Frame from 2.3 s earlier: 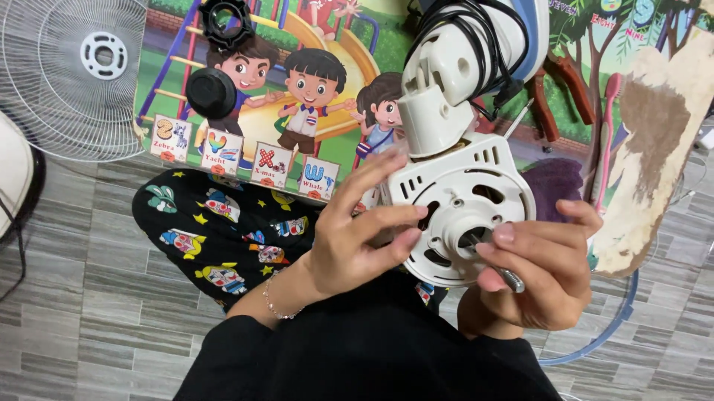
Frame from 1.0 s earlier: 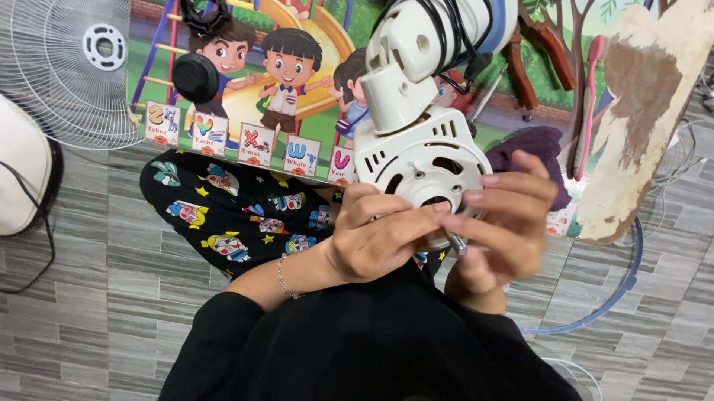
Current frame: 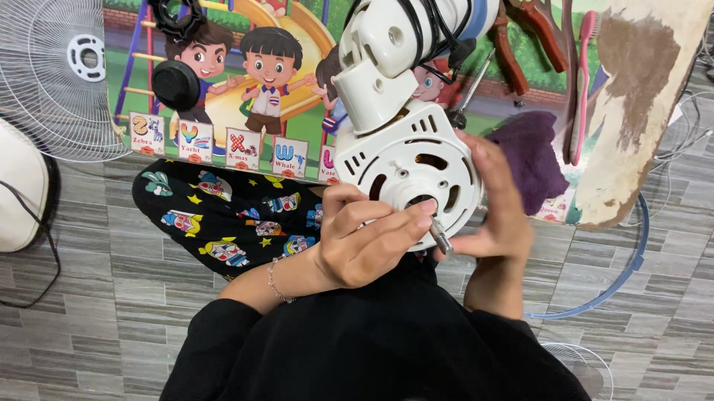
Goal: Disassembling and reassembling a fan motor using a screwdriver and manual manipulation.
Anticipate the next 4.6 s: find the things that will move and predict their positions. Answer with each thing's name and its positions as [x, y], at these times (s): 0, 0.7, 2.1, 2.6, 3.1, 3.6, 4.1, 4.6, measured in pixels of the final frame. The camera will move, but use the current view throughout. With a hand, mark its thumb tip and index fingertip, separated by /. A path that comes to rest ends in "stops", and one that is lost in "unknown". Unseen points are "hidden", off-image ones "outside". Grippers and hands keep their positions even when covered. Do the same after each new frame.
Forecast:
white fan motor head on blue and white stand: [411, 173] [410, 173] [417, 171] [410, 174] [399, 175] [396, 171] [393, 183] [393, 182]
right hand: [432, 252]/[472, 146] [427, 247]/[459, 176] [526, 104]/[532, 99] [460, 189]/[448, 180] [441, 202]/[412, 188] [424, 197]/[423, 186] [424, 192]/[420, 182] [417, 186]/[421, 177]

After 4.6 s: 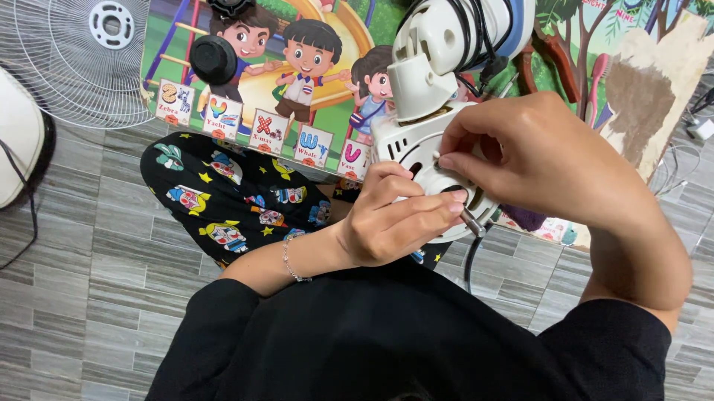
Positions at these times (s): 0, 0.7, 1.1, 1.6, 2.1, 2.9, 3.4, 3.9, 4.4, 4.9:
white fan motor head on blue and white stand: [426, 165] [444, 164] [444, 162] [453, 171] stops
screwdriver with orange and black handle: [512, 103] [512, 103] [512, 103] [499, 138] [532, 154] [685, 230] [682, 228] [682, 217] [687, 225] [646, 260]
small silver screw: [437, 163] [450, 167] [450, 167] [450, 167] [450, 167] [454, 171] stops
left hand: [454, 210]/[457, 207] [454, 206]/[456, 200] [449, 204]/[456, 201] [461, 209]/[466, 209] [462, 205]/[465, 202] stops
right hand: [454, 166]/[458, 159] [479, 148]/[479, 139] [559, 72]/[563, 58] [466, 190]/[453, 169] unknown

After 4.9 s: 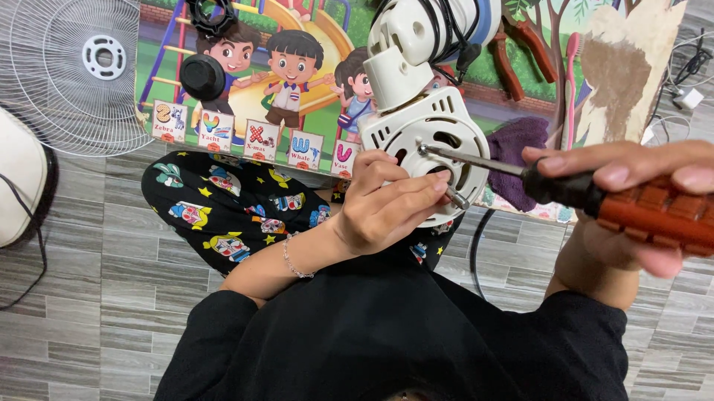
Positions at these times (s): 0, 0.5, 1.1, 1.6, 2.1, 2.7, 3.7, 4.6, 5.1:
screwdriver with orange and black handle: [586, 194] [576, 211] [572, 221] [566, 245] [570, 247] [559, 261] [586, 197] [582, 207] [579, 208]
right hand: [671, 281]/[677, 174] [645, 302]/[643, 193] [634, 315]/[602, 217] [604, 326]/[575, 237] [610, 334]/[598, 240] [581, 341]/[556, 261] [674, 291]/[627, 180] [669, 297]/[622, 192] [666, 304]/[618, 193]

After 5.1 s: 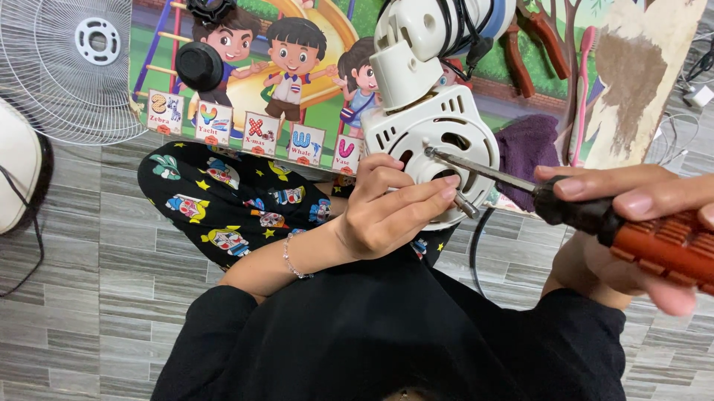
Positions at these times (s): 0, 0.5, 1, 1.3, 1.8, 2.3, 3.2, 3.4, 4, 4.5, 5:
screwdriver with orange and black handle: [597, 217] [611, 210] [601, 212] [591, 215] [592, 216] [587, 214] [579, 208] [580, 212] [557, 241] [545, 262] [594, 270]
small silver screw: [428, 150] [429, 150] [430, 148] [430, 149] [431, 147] [431, 150] [420, 173] [420, 186] [416, 212] [424, 192] [422, 209]
left hand: [447, 196]/[452, 190] [448, 195]/[452, 189] [448, 194]/[455, 188] [449, 194]/[455, 188] [449, 194]/[456, 188] [449, 194]/[458, 187] [448, 193]/[447, 185] [446, 190]/[448, 184] [450, 193]/[451, 182] [447, 195]/[451, 181] [457, 184]/[452, 182]
right hand: [684, 321]/[637, 200] [709, 311]/[652, 190] [693, 322]/[637, 193] [677, 322]/[626, 195] [688, 334]/[622, 196] [664, 324]/[616, 186] [624, 299]/[678, 157] [613, 309]/[598, 177] outside/[576, 161] [574, 354]/[551, 242] outside

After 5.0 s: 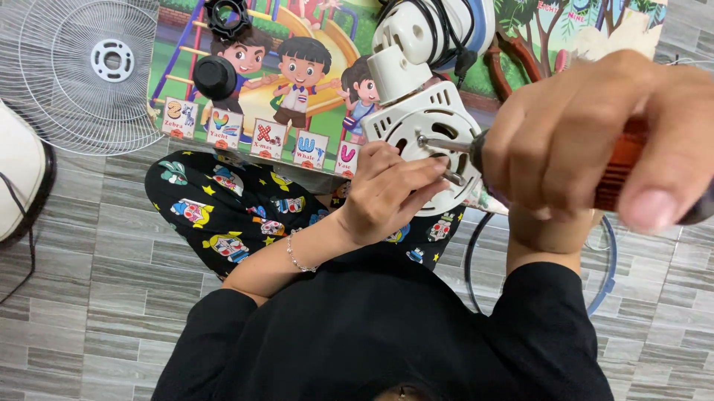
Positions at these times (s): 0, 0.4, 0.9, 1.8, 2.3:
white fan motor head on blue and white stand: [425, 143] [428, 137] [442, 142] [431, 140] [430, 136]
screwdriver with orange and black handle: [547, 165] [539, 128] [560, 173] [577, 139] [525, 175]
small silver screw: [422, 140] [423, 136] [430, 167] [447, 138] [444, 129]
left hand: [443, 175]/[440, 168] [443, 172]/[442, 161] [458, 176]/[461, 162] [450, 175]/[452, 163] [452, 175]/[449, 169]
right hand: [648, 186]/[650, 199] [668, 147]/[599, 57] [579, 188]/[637, 110] [619, 182]/[688, 72] [574, 235]/[556, 166]

